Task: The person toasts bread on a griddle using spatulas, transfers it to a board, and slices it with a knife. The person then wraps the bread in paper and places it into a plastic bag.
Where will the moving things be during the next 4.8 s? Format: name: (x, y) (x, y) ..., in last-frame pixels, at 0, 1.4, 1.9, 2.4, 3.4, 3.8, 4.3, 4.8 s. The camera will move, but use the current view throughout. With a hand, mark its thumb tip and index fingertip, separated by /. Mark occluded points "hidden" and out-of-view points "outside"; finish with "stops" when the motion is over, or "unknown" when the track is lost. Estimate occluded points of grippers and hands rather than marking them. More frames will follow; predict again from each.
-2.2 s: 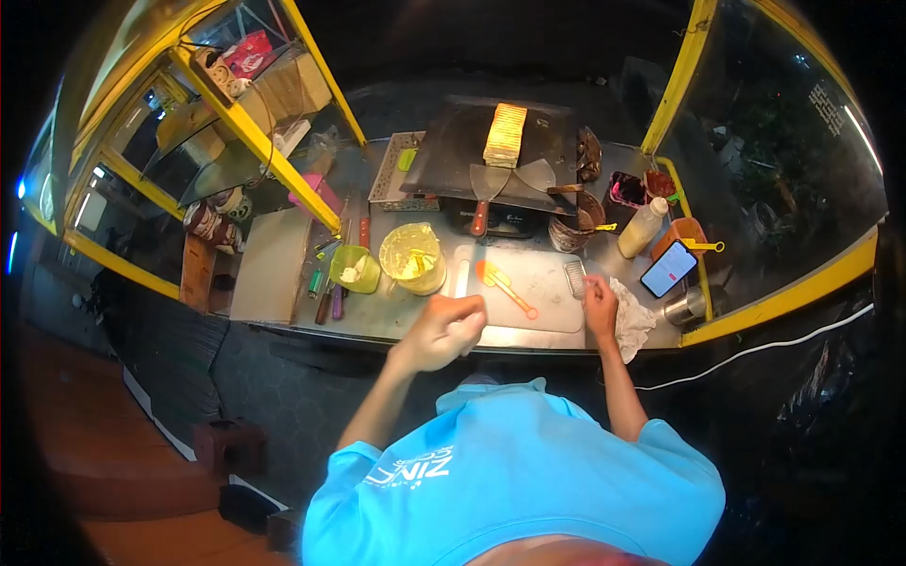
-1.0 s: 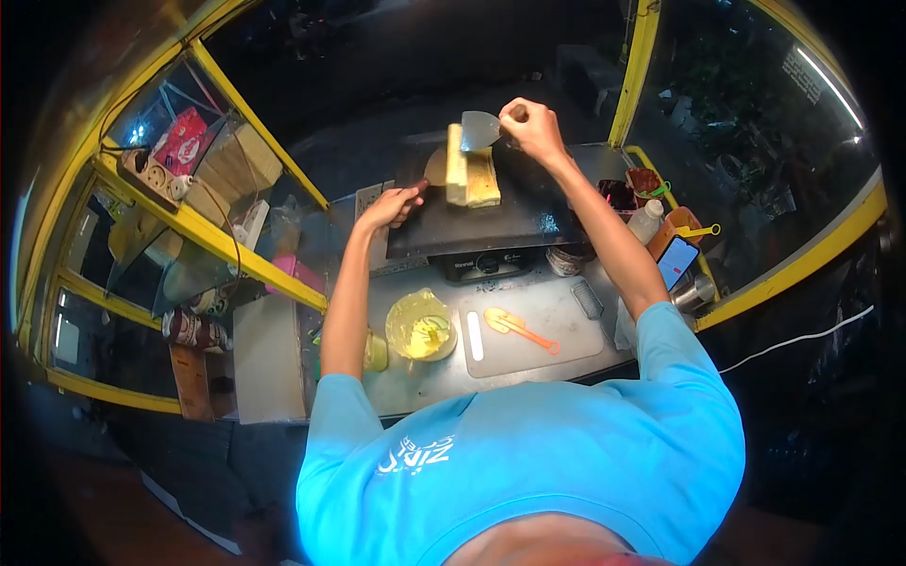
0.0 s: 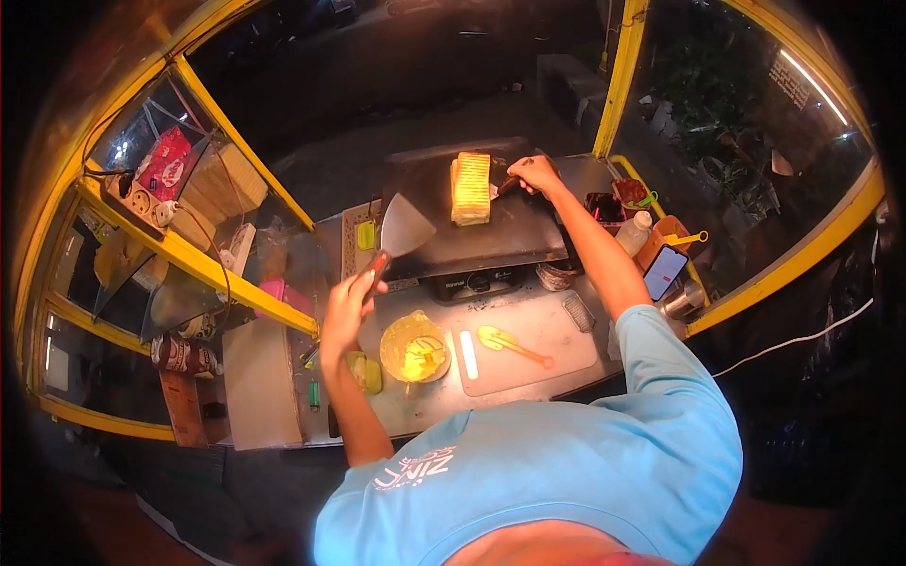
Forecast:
toasted bread loaf: (470, 188) (468, 188) (486, 187) (491, 187) (466, 211) (495, 195) (452, 188) (468, 217)
metal spatula with reddish wooden handle: (392, 246) (391, 312) (390, 315) (371, 309) (397, 294) (385, 291) (376, 299) (380, 289)
metal spatula with dark handle: (503, 188) (494, 190) (510, 194) (513, 189) (497, 209) (524, 194) (478, 190) (506, 211)
left hand: (368, 274)/(383, 285) (361, 346)/(390, 353) (359, 350)/(389, 357) (343, 354)/(373, 359) (376, 336)/(402, 340) (367, 331)/(393, 336) (360, 338)/(385, 342) (360, 328)/(385, 333)
right hand: (509, 169)/(511, 173) (502, 168)/(509, 171) (522, 168)/(528, 171) (527, 167)/(531, 172) (503, 184)/(506, 187) (532, 172)/(537, 175) (486, 168)/(492, 172) (506, 187)/(509, 189)

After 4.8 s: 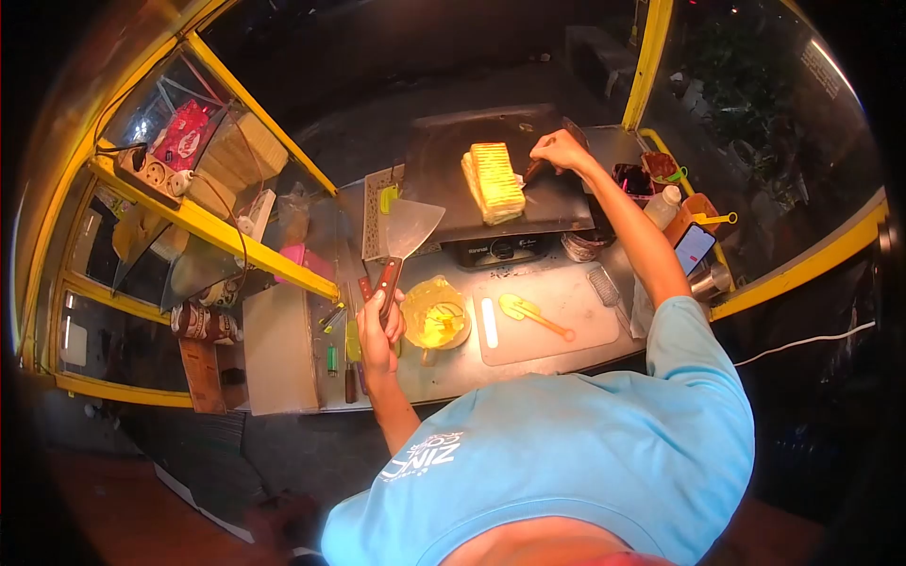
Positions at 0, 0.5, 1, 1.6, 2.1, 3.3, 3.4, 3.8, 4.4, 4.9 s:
toasted bread loaf: (493, 183) (515, 152) (461, 157) (515, 168) (500, 141) (522, 151) (515, 145) (474, 151) (485, 179) (523, 156)
metal spatula with reddish wooden handle: (398, 252) (398, 250) (397, 256) (405, 258) (406, 273) (420, 259) (416, 260) (417, 265) (424, 267) (409, 271)
metal spatula with dark handle: (529, 174) (550, 149) (493, 155) (550, 162) (533, 139) (556, 145) (549, 141) (505, 148) (520, 169) (558, 147)
left hand: (377, 291)/(402, 296) (379, 292)/(403, 295) (381, 295)/(403, 299) (390, 297)/(411, 300) (387, 317)/(411, 318) (384, 307)/(416, 310) (383, 308)/(413, 309) (383, 314)/(416, 313) (389, 310)/(422, 311) (379, 315)/(411, 314)
right hand: (532, 153)/(535, 155) (555, 130)/(560, 134) (499, 133)/(505, 136) (555, 142)/(559, 145) (536, 121)/(542, 124) (559, 122)/(564, 125) (553, 121)/(558, 126) (510, 127)/(517, 130) (521, 146)/(530, 149) (561, 127)/(569, 130)

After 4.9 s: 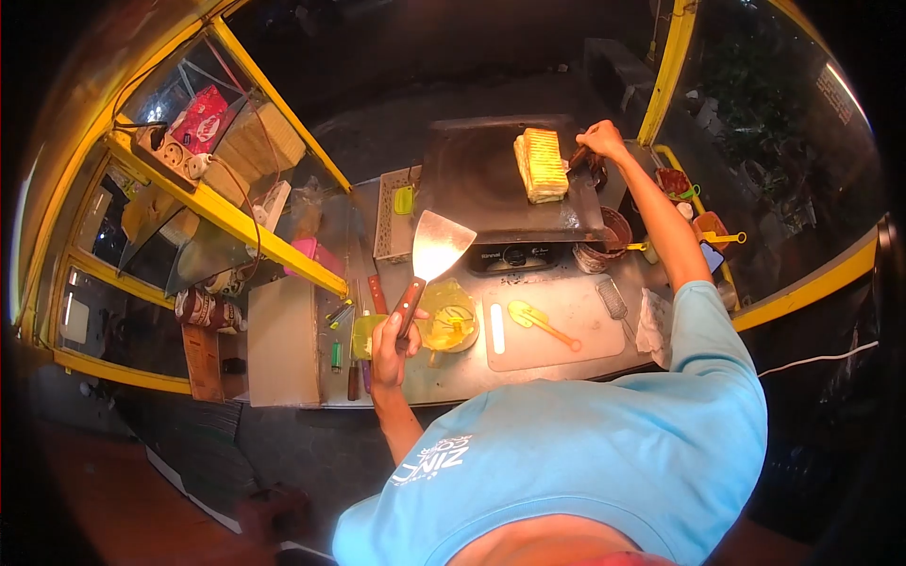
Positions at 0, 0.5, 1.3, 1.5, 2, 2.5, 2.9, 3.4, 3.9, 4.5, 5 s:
toasted bread loaf: (541, 166) (493, 153) (528, 188) (532, 189) (532, 190) (532, 177) (496, 176) (501, 176) (534, 177) (525, 182) (507, 181)
metal spatula with reddish wooden handle: (425, 272) (427, 262) (445, 255) (451, 236) (457, 203) (487, 193) (450, 173) (467, 159) (436, 197) (489, 208) (464, 205)
metal spatula with dark handle: (575, 158) (523, 150) (561, 184) (562, 188) (588, 199) (560, 183) (523, 199) (521, 214) (588, 155) (568, 201) (536, 190)
left hand: (392, 313)/(424, 314) (402, 299)/(431, 300) (424, 282)/(441, 285) (429, 258)/(444, 269) (444, 214)/(451, 230) (472, 205)/(472, 221) (431, 181)/(434, 197) (450, 163)/(447, 176) (404, 208)/(418, 224) (480, 224)/(474, 240) (452, 225)/(450, 239)
right hand: (579, 139)/(587, 142) (530, 131)/(540, 135) (568, 166)/(574, 171) (572, 171)/(565, 177) (607, 177)/(602, 182) (567, 168)/(566, 174) (521, 226)/(526, 217) (517, 236)/(521, 230) (586, 170)/(587, 164) (583, 184)/(578, 190) (537, 212)/(537, 201)

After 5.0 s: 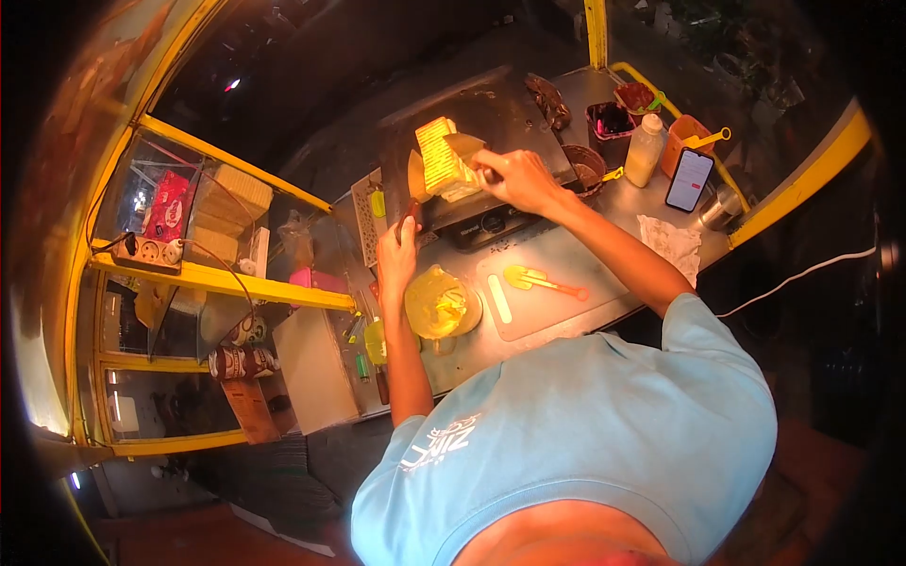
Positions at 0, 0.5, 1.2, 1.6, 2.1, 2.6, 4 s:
toasted bread loaf: (444, 157) (461, 160) (463, 159) (467, 154) (472, 157) (462, 176) (477, 161)
metal spatula with reddish wooden handle: (416, 194) (414, 203) (410, 228) (413, 237) (415, 236) (407, 233) (406, 217)
metal spatula with dark handle: (474, 156) (459, 124) (463, 124) (469, 117) (478, 120) (454, 142) (476, 119)
left hand: (409, 218)/(416, 230) (397, 228)/(415, 236) (389, 254)/(411, 260) (390, 265)/(414, 271) (390, 264)/(415, 269) (389, 260)/(412, 263) (388, 240)/(412, 245)
right hand: (483, 177)/(479, 167) (465, 96)/(470, 105) (468, 97)/(473, 104) (477, 94)/(481, 101) (489, 99)/(491, 106) (465, 124)/(466, 130) (497, 98)/(496, 105)

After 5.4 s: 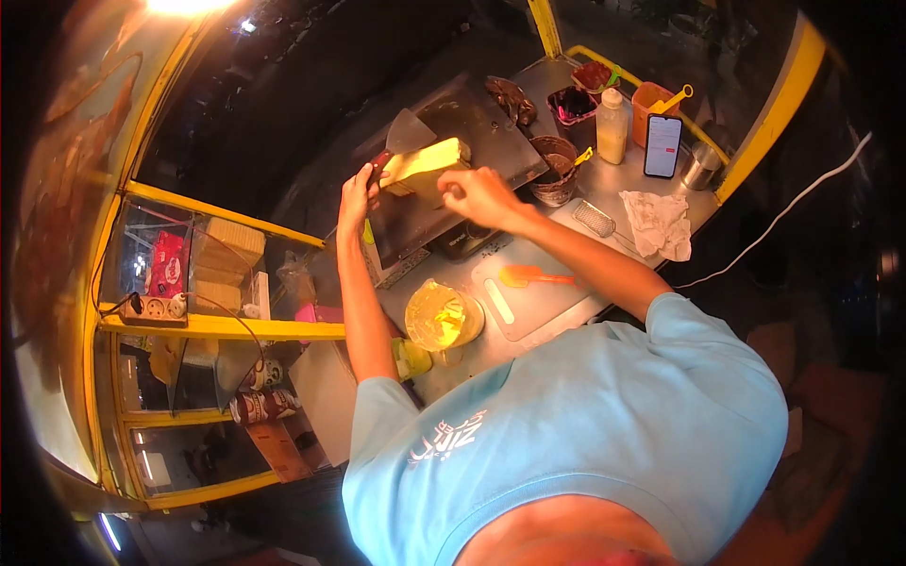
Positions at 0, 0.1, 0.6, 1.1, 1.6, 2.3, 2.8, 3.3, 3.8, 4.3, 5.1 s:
toasted bread loaf: (425, 166) (424, 162) (425, 156) (410, 172) (414, 170) (435, 146) (465, 137) (428, 147) (433, 138) (433, 140) (431, 160)
metal spatula with reddish wooden handle: (394, 149) (379, 158) (381, 217) (382, 226) (378, 220) (408, 174) (442, 171) (412, 187) (417, 168) (377, 186) (403, 205)
metal spatula with dark handle: (439, 187) (456, 173) (460, 133) (422, 101) (446, 152) (483, 135) (494, 119) (473, 109) (467, 143) (451, 161) (463, 127)
left hand: (371, 165)/(388, 174) (359, 179)/(378, 184) (366, 240)/(386, 246) (376, 255)/(395, 258) (371, 239)/(389, 248) (411, 190)/(413, 208) (449, 191)/(443, 208) (404, 201)/(406, 213) (419, 184)/(420, 200) (368, 203)/(378, 210) (392, 222)/(409, 229)
right hand: (447, 197)/(444, 186) (466, 175)/(464, 168) (474, 143)/(466, 133) (431, 98)/(425, 94) (445, 150)/(446, 143) (476, 105)/(480, 112) (491, 117)/(495, 111) (477, 110)/(474, 104) (472, 158)/(468, 145) (455, 164)/(458, 158) (475, 134)/(470, 125)

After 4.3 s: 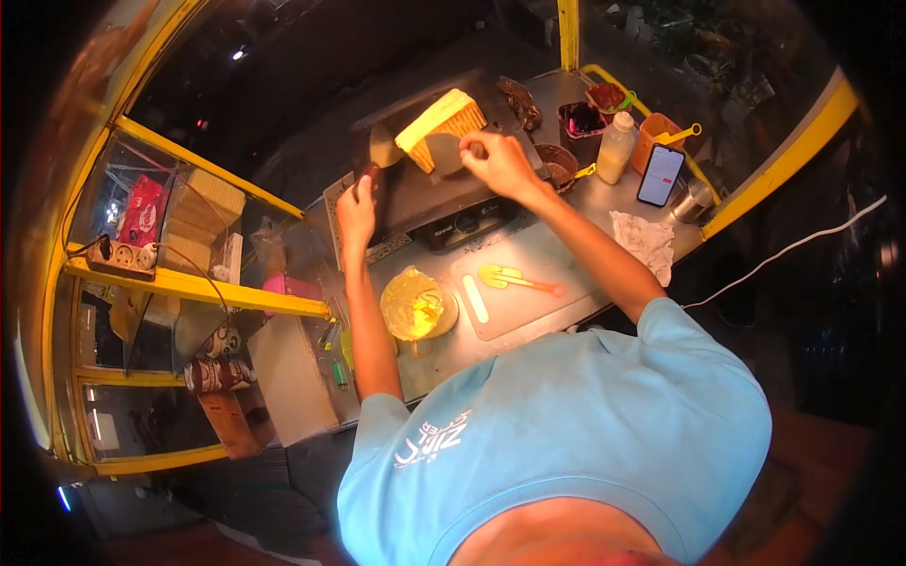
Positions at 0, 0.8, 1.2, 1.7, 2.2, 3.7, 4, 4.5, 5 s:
toasted bread loaf: (440, 127) (434, 147) (425, 137) (429, 128) stops
metal spatula with reddish wooden handle: (377, 163) (399, 186) (396, 161) (379, 199) (441, 207) (448, 208) (448, 208) (448, 208) (411, 189)
metal spatula with dark handle: (457, 151) (476, 120) (455, 133) (497, 147) stops
left hand: (365, 178)/(372, 187) (386, 201)/(400, 211) (389, 176)/(397, 186) (363, 220)/(385, 225) (445, 228)/(460, 222) (571, 314)/(609, 297) (570, 312)/(583, 308) (463, 276)/(487, 268) (401, 212)/(425, 215)
right hand: (464, 154)/(467, 149) (488, 129)/(485, 119) (459, 151)/(458, 138) (513, 135)/(511, 139) (560, 209)/(554, 198) (578, 289)/(567, 280) (571, 278)/(564, 283) (580, 235)/(572, 235) (507, 132)/(510, 140)

